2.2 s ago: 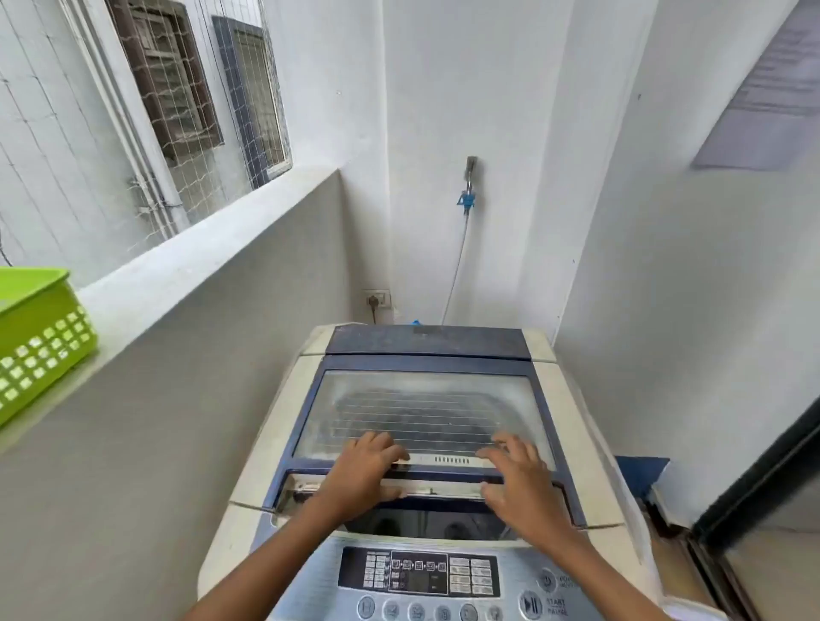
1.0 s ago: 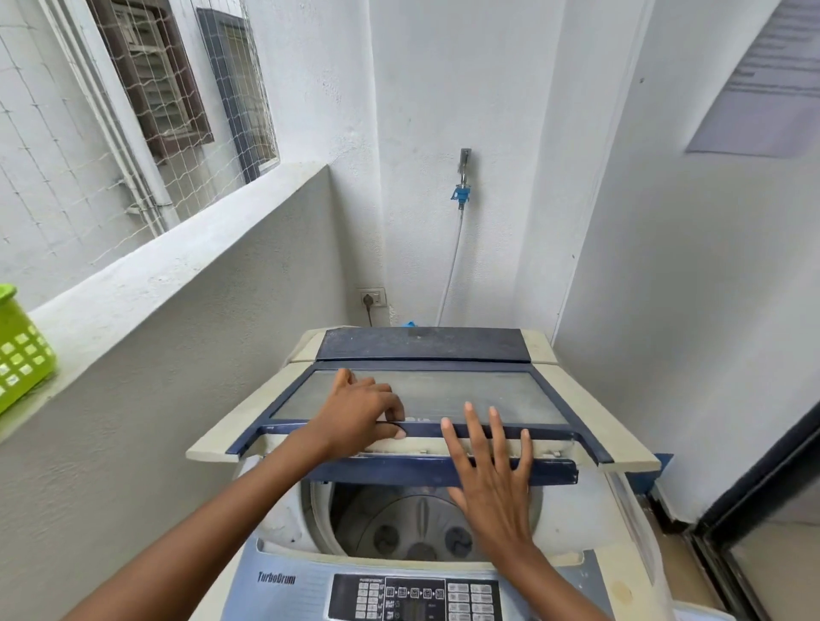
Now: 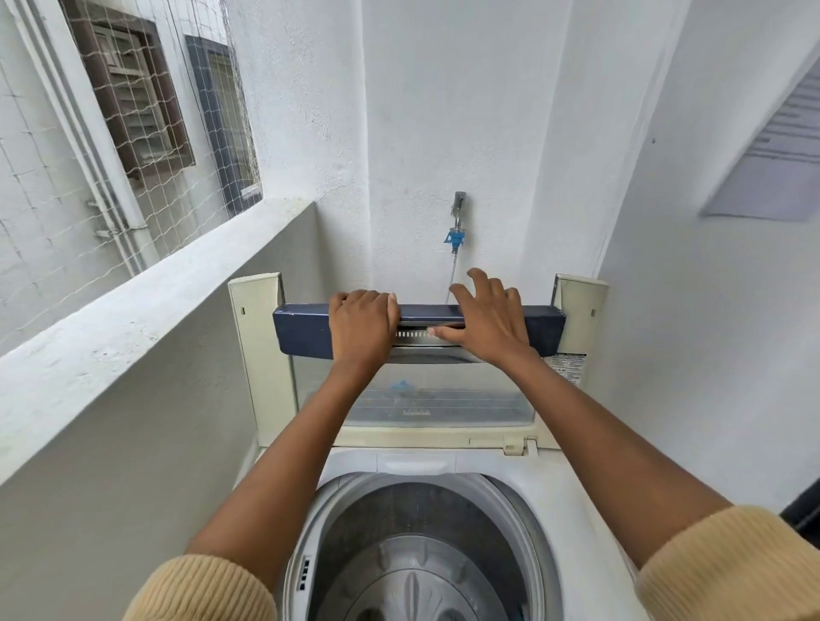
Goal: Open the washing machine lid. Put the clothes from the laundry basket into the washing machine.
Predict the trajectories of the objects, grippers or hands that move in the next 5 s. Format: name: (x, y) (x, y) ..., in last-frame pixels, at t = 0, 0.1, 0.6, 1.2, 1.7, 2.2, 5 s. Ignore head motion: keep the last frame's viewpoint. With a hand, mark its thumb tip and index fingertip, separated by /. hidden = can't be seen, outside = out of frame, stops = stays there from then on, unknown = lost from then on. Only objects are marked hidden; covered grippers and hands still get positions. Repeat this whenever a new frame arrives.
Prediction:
left hand: (385, 296)/(381, 327) (385, 294)/(381, 324) (409, 308)/(386, 297) outside outside outside unknown
right hand: (430, 324)/(454, 284) (429, 322)/(453, 283) (473, 336)/(485, 307) outside outside outside unknown

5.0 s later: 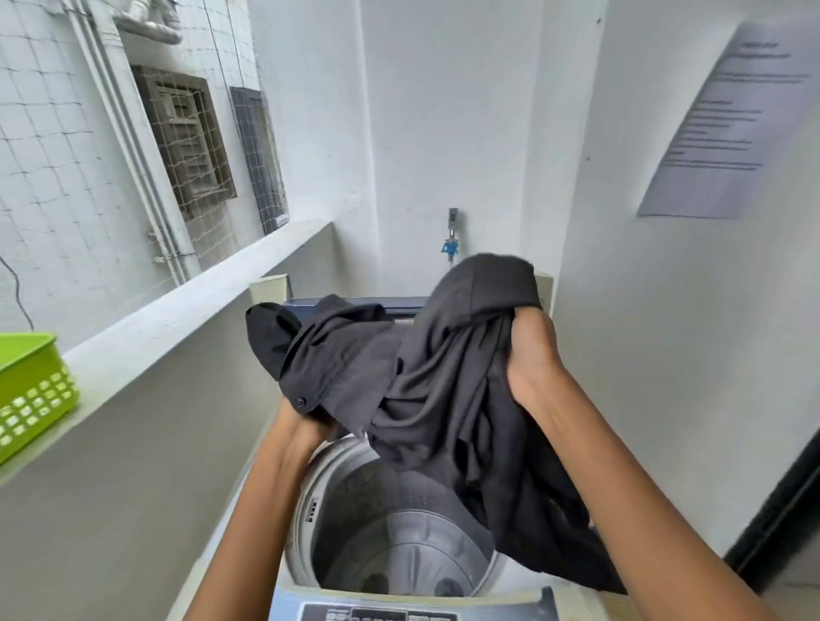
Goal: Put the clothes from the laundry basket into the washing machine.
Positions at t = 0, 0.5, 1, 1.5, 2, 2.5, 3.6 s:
black shirt: hidden hidden (388, 456) (403, 481) (383, 465) (395, 431) (366, 556)

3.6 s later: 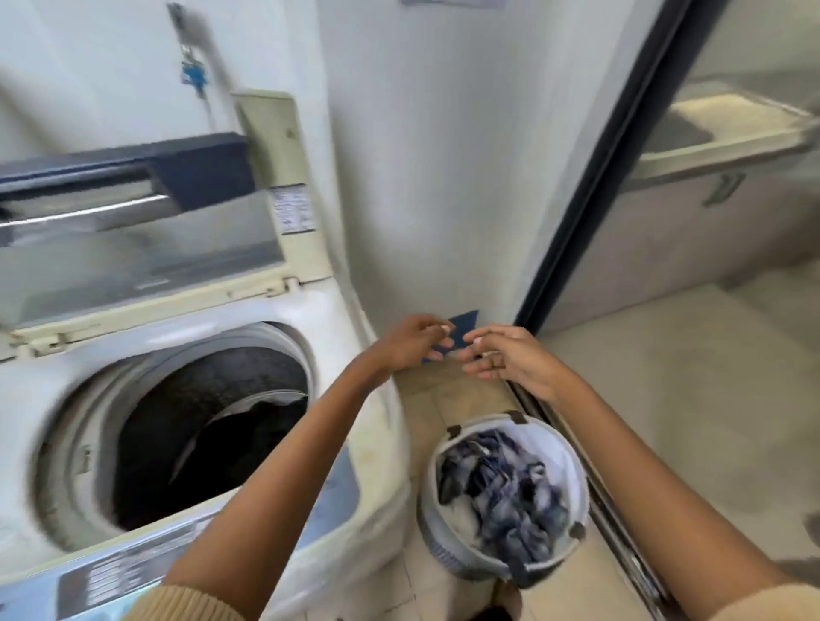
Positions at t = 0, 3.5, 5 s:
blue plaid shirt: (506, 493) (79, 363) (26, 440)
left hand: (440, 328)/(449, 330) outside outside
right hand: (477, 342)/(464, 341) (12, 374)/outside (252, 348)/(240, 353)

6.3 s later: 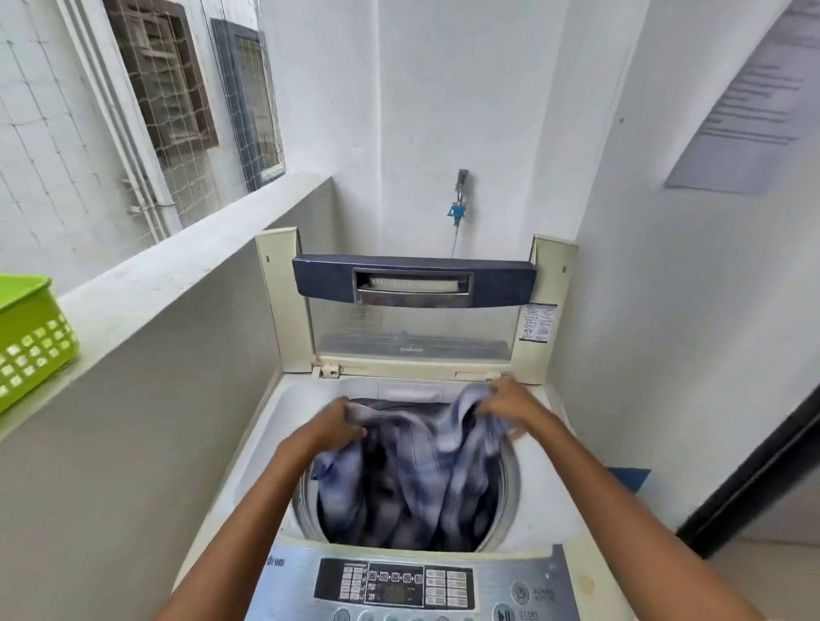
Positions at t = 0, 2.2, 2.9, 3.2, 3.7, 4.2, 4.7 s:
blue plaid shirt: (410, 474) hidden (467, 519) stops
olive T-shirt with white lettering: hidden hidden (680, 519) (692, 454) (445, 449) (410, 451) (435, 453)

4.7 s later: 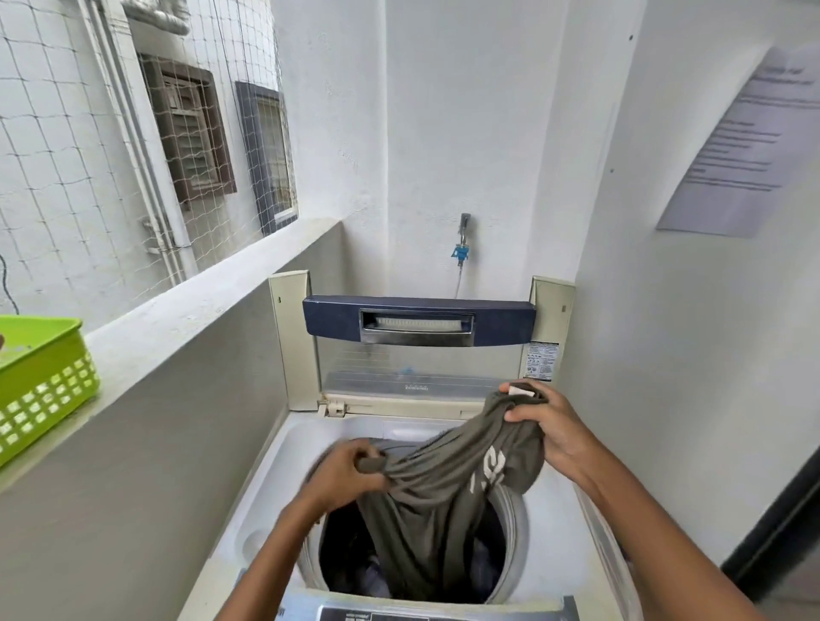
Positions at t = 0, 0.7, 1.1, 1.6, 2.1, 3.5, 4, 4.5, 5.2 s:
olive T-shirt with white lettering: (438, 493) (425, 498) (408, 502) (417, 479) (412, 571) stops
khaki shorts: outside outside outside outside outside outside outside outside (677, 432)
left hand: (393, 484)/(376, 473) (342, 447)/(344, 440) (278, 433)/(298, 422) (286, 404)/(312, 394) (425, 464)/(432, 465) outside outside (719, 606)/(739, 607) (634, 425)/(624, 391)
right hand: (503, 420)/(502, 391) (491, 418)/(503, 419) (523, 472)/(530, 457) (517, 380)/(509, 385) (523, 485)/(516, 488) outside outside outside (690, 420)/(650, 410)

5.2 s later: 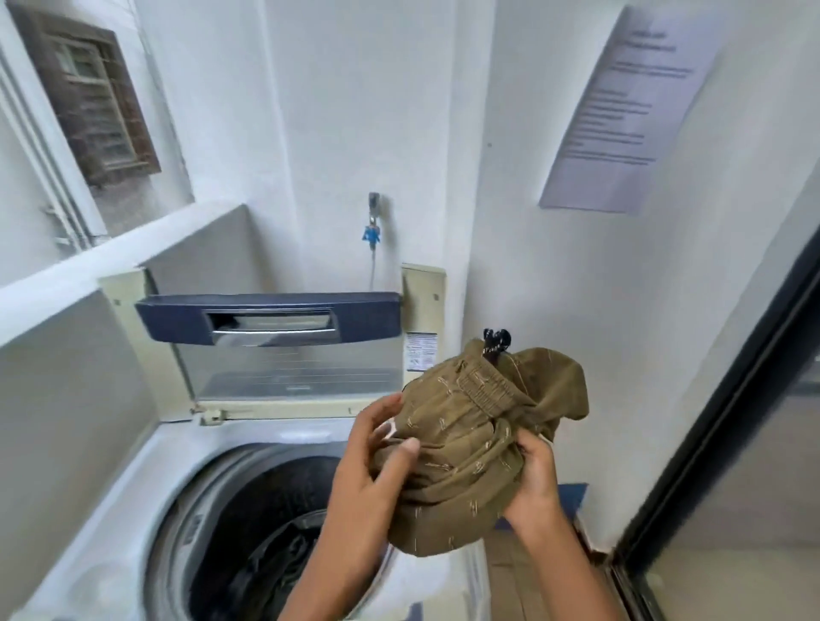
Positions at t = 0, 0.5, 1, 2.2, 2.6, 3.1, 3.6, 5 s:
khaki shorts: (471, 442) (288, 469) (240, 486) (228, 470) (239, 502) (248, 530) (252, 528) hidden
left hand: (422, 439)/(418, 401) (258, 392)/(269, 390) (189, 371)/(221, 388) (175, 283)/(173, 284) (172, 359)/(183, 360) (194, 464)/(200, 409) (180, 425)/(172, 407) outside
right hand: (496, 424)/(474, 411) (297, 497)/(301, 448) (387, 485)/(392, 483) (371, 348)/(364, 315) (313, 412)/(309, 419) (347, 436)/(344, 436) (363, 436)/(370, 444) outside

